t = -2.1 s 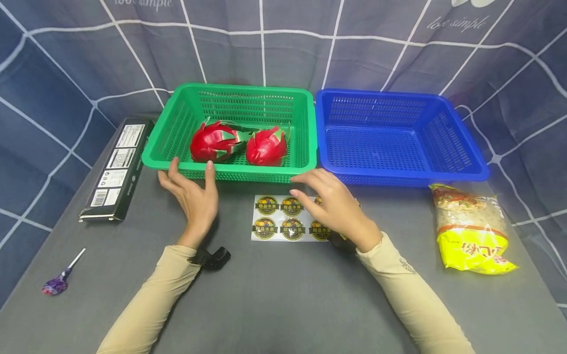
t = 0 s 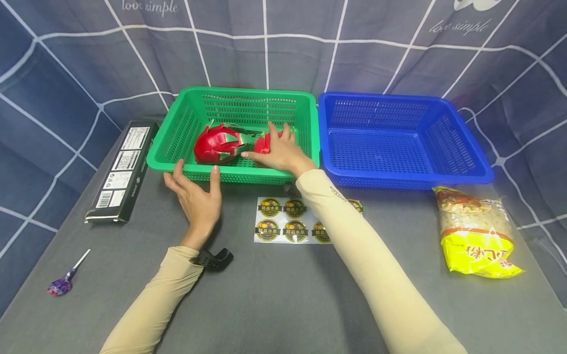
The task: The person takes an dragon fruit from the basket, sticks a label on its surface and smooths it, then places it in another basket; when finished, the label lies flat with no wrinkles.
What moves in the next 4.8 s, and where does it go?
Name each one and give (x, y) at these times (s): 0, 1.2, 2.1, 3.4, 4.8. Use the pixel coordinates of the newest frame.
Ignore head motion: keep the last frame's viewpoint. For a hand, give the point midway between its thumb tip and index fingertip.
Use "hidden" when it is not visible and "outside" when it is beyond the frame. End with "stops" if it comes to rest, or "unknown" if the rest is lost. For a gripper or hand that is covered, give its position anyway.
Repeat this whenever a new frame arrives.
red dragon fruit with green tips: (267, 148) (274, 149) (274, 148) (298, 150) (310, 279)
right hand: (254, 133) (259, 148) (263, 140) (301, 140) (309, 291)

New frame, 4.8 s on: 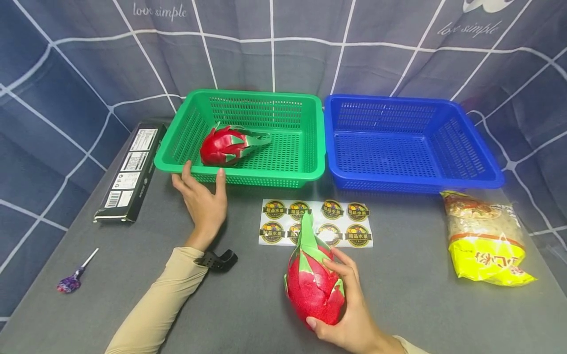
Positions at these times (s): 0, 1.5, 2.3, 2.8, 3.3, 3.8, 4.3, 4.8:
red dragon fruit with green tips: (315, 282) (304, 291) stops
left hand: (199, 166) (217, 174) (287, 224) (287, 226) unknown
right hand: (313, 294) (304, 295) (336, 245) (337, 215) (334, 203) (331, 206) (332, 206) (335, 208)

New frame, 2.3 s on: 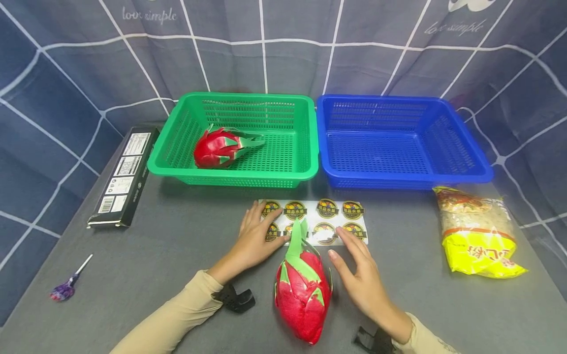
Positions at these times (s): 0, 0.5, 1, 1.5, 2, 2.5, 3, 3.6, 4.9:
round black and gold sticker label: (327, 208) (327, 208) (327, 208) (327, 208) (327, 208) (326, 208) (326, 208) (324, 208) (314, 230)
right hand: (331, 244) (332, 213) (329, 202) (326, 205) (326, 205) (330, 207) (328, 208) (324, 207) (315, 231)

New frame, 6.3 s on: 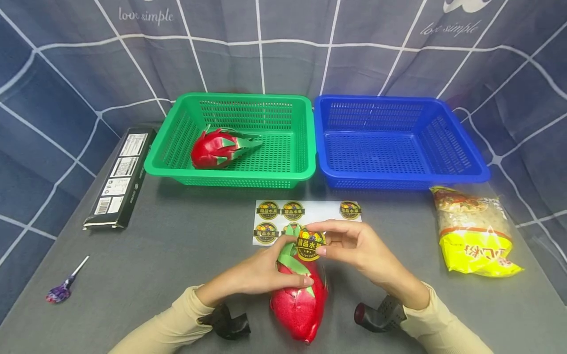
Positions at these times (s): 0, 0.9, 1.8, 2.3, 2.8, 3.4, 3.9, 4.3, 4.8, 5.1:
red dragon fruit with green tips: (299, 292) (294, 242) (291, 238) (291, 238) stops
round black and gold sticker label: (309, 245) (318, 247) (319, 247) (319, 247) (317, 237) (320, 241) (320, 240) (316, 238) stops
left hand: (302, 261) (281, 217) (280, 217) (278, 217) (269, 216) stops
right hand: (311, 244) (311, 239) (306, 242) (306, 238) (316, 229) (306, 229) (306, 230) (305, 227) (309, 222) (312, 221)

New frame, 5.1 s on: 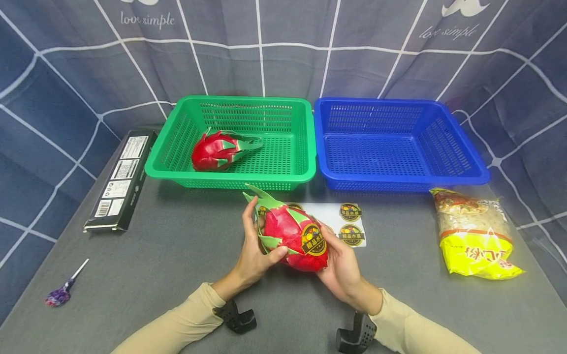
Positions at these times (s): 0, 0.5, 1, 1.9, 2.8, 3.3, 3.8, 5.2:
red dragon fruit with green tips: (292, 236) (297, 243) (298, 253) (301, 267) (342, 227) (373, 190) (374, 145) (346, 156)
round black and gold sticker label: (314, 241) (318, 251) (320, 260) (324, 278) (371, 225) (377, 198) (382, 172) (348, 160)
left hand: (268, 221) (274, 225) (280, 231) (291, 244) (295, 235) (326, 194) (338, 165) (339, 164)
right hand: (313, 223) (315, 218) (303, 238) (296, 267) (344, 216) (381, 178) (384, 130) (346, 142)

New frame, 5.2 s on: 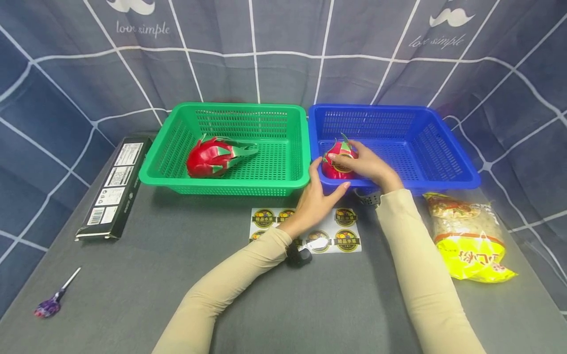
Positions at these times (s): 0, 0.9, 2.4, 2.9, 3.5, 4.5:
left hand: (333, 169) (324, 207) (171, 176) stops
right hand: (341, 147) (354, 131) (252, 165) (222, 148) (222, 143) (218, 147)

